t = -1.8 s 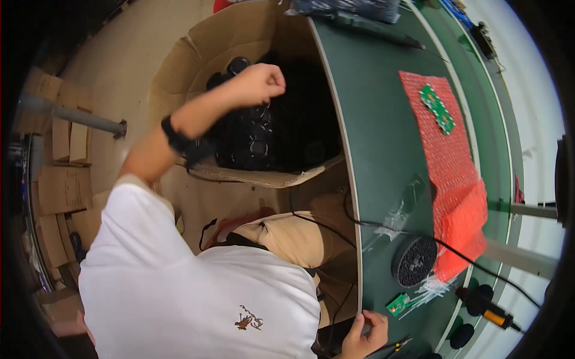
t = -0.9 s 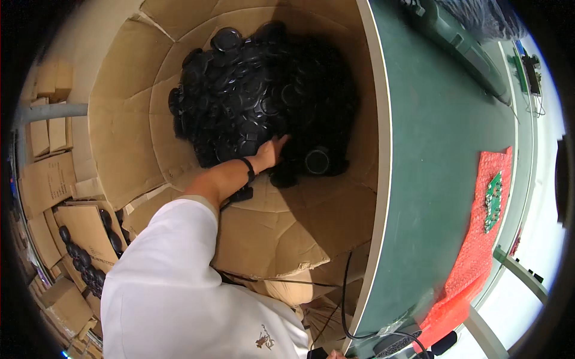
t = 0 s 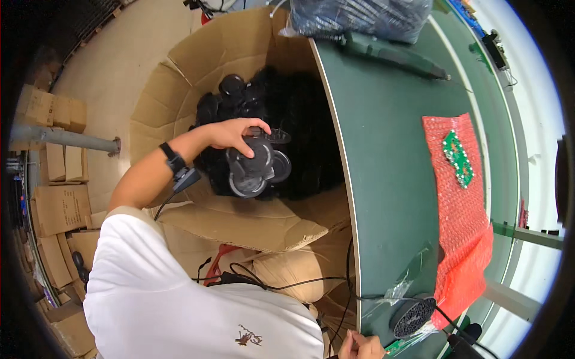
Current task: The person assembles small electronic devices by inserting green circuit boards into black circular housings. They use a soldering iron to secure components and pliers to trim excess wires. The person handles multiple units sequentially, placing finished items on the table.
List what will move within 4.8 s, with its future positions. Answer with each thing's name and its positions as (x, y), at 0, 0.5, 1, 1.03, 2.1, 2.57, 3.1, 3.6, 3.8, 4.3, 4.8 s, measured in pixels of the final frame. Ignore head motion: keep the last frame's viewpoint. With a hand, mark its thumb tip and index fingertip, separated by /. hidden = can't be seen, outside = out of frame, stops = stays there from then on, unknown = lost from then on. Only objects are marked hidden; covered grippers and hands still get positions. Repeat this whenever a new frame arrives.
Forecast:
bunch of black circular housings: (256, 169) (430, 191) (436, 200) stops
black circular housing: (254, 157) (448, 189) (445, 346) (425, 358) outside outside outside outside outside stops
green circuit board: (394, 347) (394, 347) (394, 347) (394, 347) (398, 338) outside outside outside hidden hidden hidden
left hand: (250, 159)/(270, 134) (433, 174)/(439, 127) (431, 289)/(469, 267) (416, 305)/(451, 287) (385, 339)/(406, 334) outside/(386, 355) outside outside outside stops
right hand: (349, 330)/(354, 335) (349, 320)/(353, 325) (373, 328)/(387, 322) (375, 332)/(391, 323) (390, 343)/(400, 341) outside outside/(381, 354) outside outside stops

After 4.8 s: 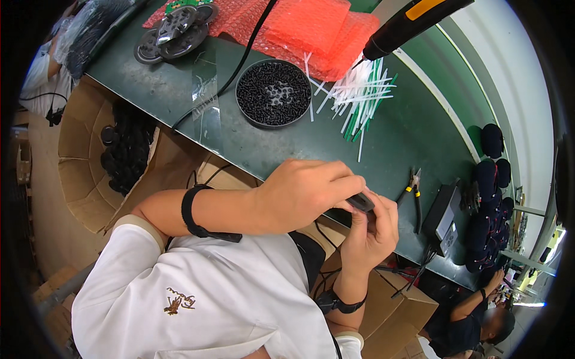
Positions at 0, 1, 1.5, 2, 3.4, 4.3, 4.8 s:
black circular housing: (360, 203) (336, 182) (336, 181) (336, 180) (331, 187) stops
black and orange electric screwdriver: (416, 18) (416, 18) (416, 18) (416, 18) (447, 108) (456, 135) (463, 174)
left hand: (346, 209)/(351, 186) (307, 214)/(325, 190) (306, 224)/(321, 193) (311, 223)/(325, 192) (284, 103)/(279, 97) (302, 115)/(308, 109) (328, 172)/(340, 163)
right hand: (352, 204)/(363, 190) (336, 215)/(335, 194) (330, 196)/(344, 177) (337, 192)/(347, 172) (415, 107)/(413, 66) (516, 168)/(428, 78) (482, 171)/(437, 117)

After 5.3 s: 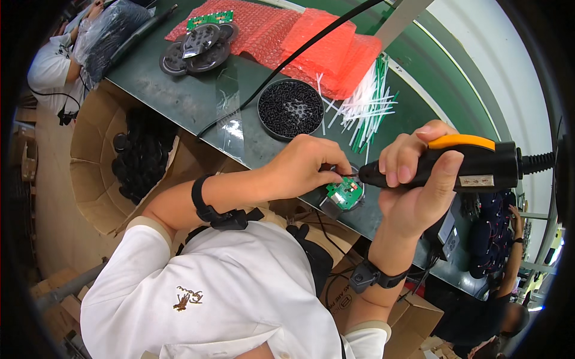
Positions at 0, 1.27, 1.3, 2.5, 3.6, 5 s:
black circular housing: (342, 192) (344, 192) (344, 192) (348, 193) (476, 199) (478, 218)
green circuit board: (344, 193) (346, 191) (346, 191) (347, 190) (478, 196) hidden
black and orange electric screwdriver: (445, 167) (434, 161) (434, 161) (431, 122) (400, 22) (400, 22)
stack of black housings with circuit boards: (471, 206) (471, 206) (471, 206) (471, 206) (470, 204) (465, 225)
left hand: (337, 182)/(346, 171) (340, 187)/(354, 166) (340, 187)/(355, 166) (331, 187)/(347, 164) (314, 174)/(321, 169) (306, 160)/(312, 160)
right hand: (459, 158)/(423, 126) (418, 134)/(412, 126) (417, 134)/(412, 126) (402, 122)/(414, 111) (464, 205)/(483, 203) (456, 223)/(474, 226)

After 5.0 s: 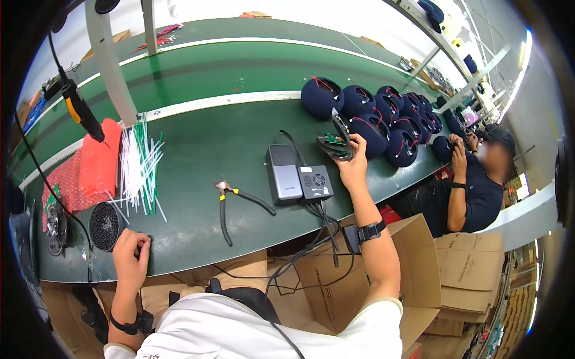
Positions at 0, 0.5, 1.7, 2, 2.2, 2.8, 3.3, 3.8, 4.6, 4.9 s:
black circular housing: (341, 128) (339, 133) (444, 153) (430, 157) (427, 154) hidden hidden hidden hidden hidden
black circular housing: hidden hidden hidden hidden hidden hidden (50, 232) (47, 236) (124, 262) (163, 245)
stack of black housings with circuit boards: (334, 147) (340, 152) (437, 159) (426, 159) (424, 157) hidden hidden hidden hidden hidden
left hand: (146, 245)/(145, 243) (144, 242)/(144, 240) (139, 242)/(140, 240) (140, 242)/(140, 241) (139, 244)/(140, 242) (153, 242)/(150, 236) (151, 284)/(149, 280) (66, 252)/(58, 247) (116, 266)/(111, 253) (54, 202)/(48, 197)
right hand: (330, 154)/(349, 136) (336, 158)/(350, 139) (434, 165)/(449, 162) (424, 164)/(437, 162) (420, 161)/(437, 158) (408, 169)/(414, 172) (358, 175)/(364, 172) (166, 245)/(169, 244) (166, 241)/(159, 218) (188, 243)/(188, 221)

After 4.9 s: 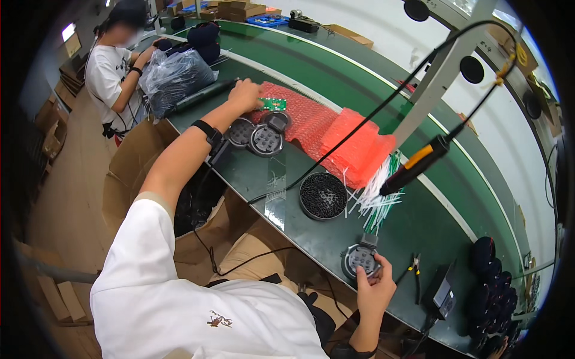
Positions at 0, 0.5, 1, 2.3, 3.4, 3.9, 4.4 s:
black circular housing: (361, 260) (363, 252) (363, 252) (363, 252) (361, 249) (355, 258) (356, 261)
green circuit board: (266, 104) (291, 140) (323, 253) (267, 161) stops
green circuit board: (279, 105) (320, 139) (346, 263) (370, 269) (381, 272) (369, 261) (354, 268)
left hand: (258, 105)/(257, 95) (296, 145)/(300, 134) (328, 256)/(335, 246) (354, 274)/(366, 254) (340, 274)/(358, 247) (329, 283)/(342, 267) (331, 279)/(348, 263)
right hand: (359, 269)/(375, 257) (370, 264)/(376, 255) (338, 254)/(351, 254) (367, 273)/(378, 261) (385, 274)/(391, 267) (376, 265)/(383, 256) (355, 279)/(366, 263)

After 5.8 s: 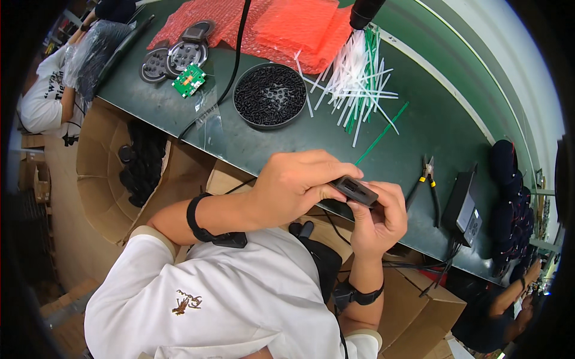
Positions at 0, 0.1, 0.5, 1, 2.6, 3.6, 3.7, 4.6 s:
black circular housing: (355, 191) (354, 192) (355, 191) (353, 192) (333, 177) (330, 168) (330, 168) (334, 172)
black and orange electric screwdriver: (366, 11) (366, 11) (366, 11) (366, 11) (366, 11) outside outside (429, 150)
left hand: (338, 191)/(354, 174) (341, 191)/(357, 171) (341, 194)/(356, 175) (340, 198)/(356, 178) (313, 217)/(324, 187) (294, 102)/(289, 96) (293, 99)/(288, 94) (322, 167)/(330, 156)
right hand: (345, 198)/(362, 184) (344, 198)/(361, 184) (346, 195)/(362, 183) (349, 194)/(362, 185) (345, 186)/(358, 161) (364, 12)/outside (361, 8)/outside (396, 105)/(421, 88)

